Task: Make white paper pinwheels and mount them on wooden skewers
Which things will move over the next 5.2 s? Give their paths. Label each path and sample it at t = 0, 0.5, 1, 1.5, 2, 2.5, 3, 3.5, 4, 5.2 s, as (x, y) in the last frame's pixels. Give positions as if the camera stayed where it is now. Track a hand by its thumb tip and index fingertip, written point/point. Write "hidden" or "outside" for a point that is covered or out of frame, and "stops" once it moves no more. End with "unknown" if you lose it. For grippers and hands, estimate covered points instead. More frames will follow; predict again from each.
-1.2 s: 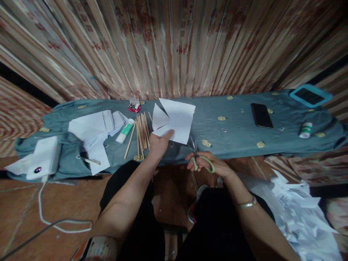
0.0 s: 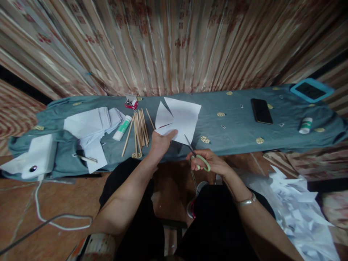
white paper square with diagonal slits: (178, 120) (180, 121) (181, 124) (182, 125) (182, 125) (182, 125) (180, 124) (178, 124) (201, 153) (183, 131)
scissors with light green handles: (195, 155) (194, 154) (194, 153) (195, 153) (195, 152) (195, 152) (194, 153) (216, 147) (225, 133) (219, 119)
left hand: (178, 130)/(174, 126) (180, 132)/(175, 124) (181, 133)/(177, 126) (182, 134)/(178, 127) (183, 135)/(177, 124) (183, 135)/(177, 124) (182, 134)/(175, 122) (179, 135)/(172, 122) (188, 159)/(193, 158) (161, 139)/(165, 131)
right hand: (191, 161)/(187, 162) (189, 163)/(188, 160) (188, 162)/(188, 160) (188, 161)/(189, 160) (188, 159)/(189, 159) (187, 159)/(190, 159) (188, 161)/(189, 158) (211, 151)/(207, 151) (216, 138)/(211, 131) (202, 123)/(208, 120)

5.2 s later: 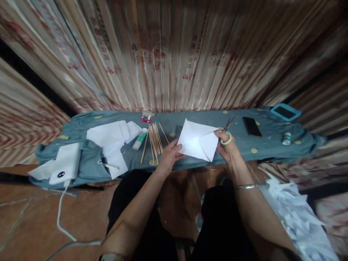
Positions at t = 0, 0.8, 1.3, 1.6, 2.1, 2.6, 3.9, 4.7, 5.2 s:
white paper square with diagonal slits: (198, 140) (197, 137) (201, 130) (199, 131) (197, 136) (191, 136) (191, 146) (190, 144) (190, 143)
scissors with light green handles: (225, 131) (234, 145) (240, 137) (229, 138) (221, 139) (219, 141) (220, 138) stops
left hand: (183, 145)/(183, 140) (197, 147)/(192, 138) (201, 141)/(199, 135) (193, 135)/(191, 134) (192, 134)/(191, 134) (190, 137)/(188, 135) (190, 155)/(191, 155) (152, 136)/(150, 131) (142, 139)/(138, 136)
right hand: (213, 133)/(217, 132) (222, 144)/(222, 143) (233, 133)/(228, 133) (220, 136)/(218, 135) (212, 140)/(211, 138) (214, 141)/(223, 137) (212, 141)/(208, 138) (199, 149)/(195, 146) (198, 146)/(195, 144)

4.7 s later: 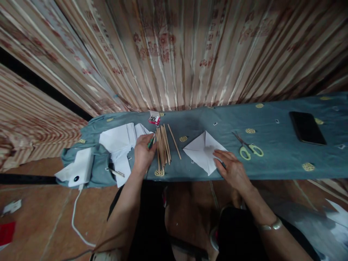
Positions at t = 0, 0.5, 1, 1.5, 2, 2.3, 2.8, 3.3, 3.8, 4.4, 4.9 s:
white paper square with diagonal slits: (205, 151) (205, 150) (201, 144) stops
long white and green glue tube: (151, 143) (147, 140) (213, 159) (230, 144) (226, 137) (217, 136) (211, 136) (210, 137) (209, 137) (210, 139) (214, 139)
left hand: (157, 143)/(157, 136) (148, 145)/(145, 140) (212, 165)/(211, 160) (185, 153)/(194, 147) (195, 159)/(203, 157) (196, 160)/(201, 158) (208, 161)/(207, 157) stops
right hand: (216, 160)/(211, 154) (215, 158)/(211, 152) (217, 159)/(209, 156) (240, 132)/(230, 143) (220, 135)/(220, 140) (207, 138)/(213, 139) (203, 140)/(209, 139) (202, 141)/(208, 139) (201, 141)/(206, 140) (202, 145)/(207, 143) (206, 144)/(210, 141)

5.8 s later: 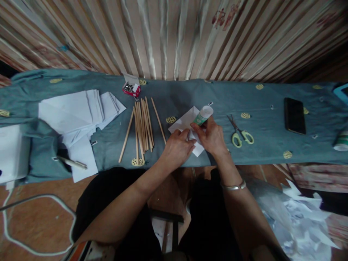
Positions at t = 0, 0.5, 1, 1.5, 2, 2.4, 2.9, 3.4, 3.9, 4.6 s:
white paper square with diagonal slits: (188, 128) (188, 128) (188, 128) (188, 128) (188, 128) (188, 128) (188, 128) (194, 129) (194, 129) (199, 141)
long white and green glue tube: (201, 117) (229, 120) (215, 134) (207, 136) (195, 137) (151, 119) (116, 126) (113, 129) stops
left hand: (194, 146)/(194, 142) (192, 146)/(194, 140) (190, 147)/(194, 129) (188, 148)/(197, 128) (182, 148)/(191, 131) (147, 131)/(146, 118) (118, 134)/(114, 124) (187, 146)/(192, 142) (189, 149)/(192, 142) (197, 158)/(194, 157)
right hand: (192, 123)/(197, 121) (227, 117)/(222, 123) (219, 136)/(214, 136) (209, 139)/(207, 137) (191, 140)/(191, 138) (192, 140)/(191, 132) (210, 145)/(203, 139) (209, 152)/(203, 140) (202, 155)/(201, 139) (203, 160)/(202, 156)

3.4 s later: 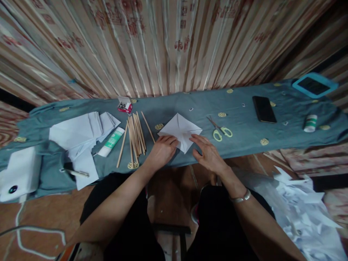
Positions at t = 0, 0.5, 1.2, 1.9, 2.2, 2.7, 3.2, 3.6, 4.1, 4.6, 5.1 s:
white paper square with diagonal slits: (181, 132) (180, 132) (185, 141) (185, 140) (185, 140) (184, 140) (185, 140) (184, 140) (185, 140) (183, 136) (184, 136)
left hand: (175, 147)/(179, 143) (177, 149)/(179, 143) (183, 154)/(181, 155) (181, 153)/(184, 152) (181, 152)/(184, 151) (181, 151)/(184, 151) (180, 151)/(183, 152) (181, 151)/(184, 153) (181, 154)/(184, 151) (185, 155)/(183, 148) (188, 157)/(189, 152)
right hand: (195, 149)/(188, 139) (188, 152)/(186, 139) (188, 155)/(187, 153) (188, 151)/(187, 152) (187, 150)/(188, 152) (188, 150)/(188, 152) (192, 149)/(183, 143) (190, 150)/(181, 145) (196, 148)/(188, 140) (196, 151)/(191, 143) (195, 151)/(190, 143)

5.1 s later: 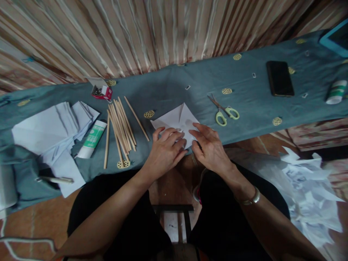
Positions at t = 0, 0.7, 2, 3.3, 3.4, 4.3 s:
left hand: (186, 150)/(187, 143) (171, 136)/(174, 132) (173, 136)/(175, 133) (184, 151)/(182, 137) (183, 151)/(183, 140) (175, 152)/(177, 150)
right hand: (194, 142)/(188, 132) (194, 141)/(187, 133) (185, 137)/(175, 131) (199, 135)/(191, 123) (199, 137)/(191, 126) (191, 147)/(188, 145)

